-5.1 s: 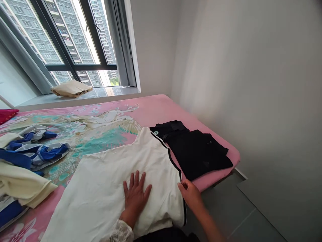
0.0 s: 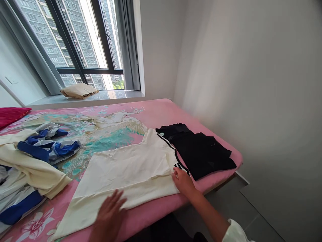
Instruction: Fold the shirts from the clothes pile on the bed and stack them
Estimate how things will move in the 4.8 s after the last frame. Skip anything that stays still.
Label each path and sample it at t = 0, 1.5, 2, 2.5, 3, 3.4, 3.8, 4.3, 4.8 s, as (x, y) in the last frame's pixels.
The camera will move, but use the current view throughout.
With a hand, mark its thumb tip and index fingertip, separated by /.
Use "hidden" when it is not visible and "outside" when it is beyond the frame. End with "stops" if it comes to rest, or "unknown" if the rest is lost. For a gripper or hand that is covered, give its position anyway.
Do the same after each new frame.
left hand: (121, 209)/(126, 200) (93, 203)/(90, 188) (95, 205)/(92, 193) (96, 204)/(93, 193) (97, 204)/(92, 192) (96, 204)/(93, 193) (98, 204)/(92, 193) (96, 201)/(94, 186) (102, 200)/(97, 185)
right hand: (173, 174)/(172, 171) (158, 183)/(153, 179) (173, 154)/(174, 155) (175, 153)/(175, 153) (157, 178)/(154, 173) (156, 160)/(153, 156) (154, 157)/(153, 156) (175, 189)/(179, 174) (174, 191)/(175, 176)

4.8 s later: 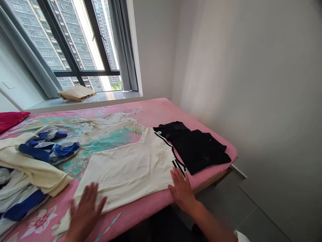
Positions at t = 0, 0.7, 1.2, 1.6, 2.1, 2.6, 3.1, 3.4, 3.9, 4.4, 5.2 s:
cream T-shirt with black stripes: (128, 176) (128, 176) (128, 176) (128, 176) (128, 176) (128, 176) (128, 176) (128, 176) (128, 176) (131, 173) (135, 171)
left hand: (102, 197)/(97, 183) (134, 193)/(135, 180) (124, 199)/(122, 185) (137, 190)/(138, 179) (141, 192)/(140, 180) (94, 216)/(93, 198) (129, 188)/(130, 174) (152, 173)/(155, 163) (155, 163)/(153, 154) (153, 164)/(151, 153) (96, 155)/(99, 155)
right hand: (169, 185)/(171, 171) (149, 190)/(149, 177) (167, 188)/(173, 175) (144, 196)/(144, 181) (153, 198)/(155, 182) (161, 189)/(164, 174) (151, 170)/(151, 161) (157, 161)/(157, 154) (158, 163)/(158, 155) (149, 134)/(152, 131) (151, 137)/(153, 131)

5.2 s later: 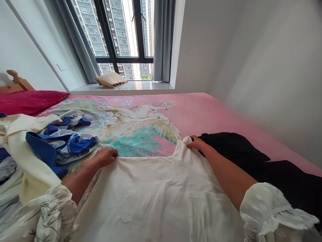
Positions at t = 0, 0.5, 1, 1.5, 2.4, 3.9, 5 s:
cream T-shirt with black stripes: (161, 200) (159, 204) outside outside outside outside outside
left hand: (113, 159)/(117, 160) (108, 162)/(110, 165) (91, 191)/(98, 192) (83, 216)/(93, 214) outside/(193, 239) unknown
right hand: (189, 146)/(191, 137) (196, 138)/(196, 137) (249, 204)/(237, 192) outside (192, 236)/(190, 235) (171, 230)/(168, 220) (171, 199)/(172, 183)

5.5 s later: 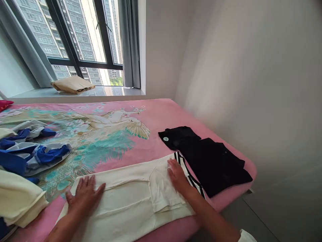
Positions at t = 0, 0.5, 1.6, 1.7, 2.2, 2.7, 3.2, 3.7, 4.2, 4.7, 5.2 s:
left hand: (102, 184)/(95, 175) (157, 205)/(165, 204) (159, 195)/(163, 188) (160, 193)/(159, 180) (161, 192)/(154, 176) stops
right hand: (169, 168)/(168, 162) (187, 186)/(194, 198) (187, 191)/(179, 185) (183, 189)/(176, 182) (172, 177)/(175, 167) (168, 165)/(173, 155) (166, 165)/(172, 154) (167, 163)/(176, 153) (180, 151)/(182, 153) (178, 152)/(179, 154) (157, 174)/(156, 162)

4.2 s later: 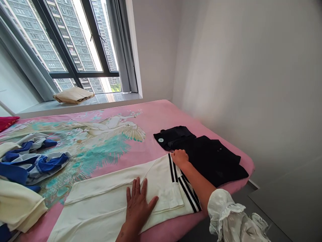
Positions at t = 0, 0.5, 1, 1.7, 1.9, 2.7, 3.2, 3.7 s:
cream T-shirt with black stripes: (126, 200) (127, 200) (125, 204) (125, 204) (125, 204) (125, 204) (125, 204) (132, 210)
right hand: (173, 152)/(175, 154) (171, 153)/(172, 155) (148, 177)/(148, 164) (174, 190)/(176, 174) (189, 209)/(187, 186) (184, 239)/(181, 209) outside/(175, 227) outside

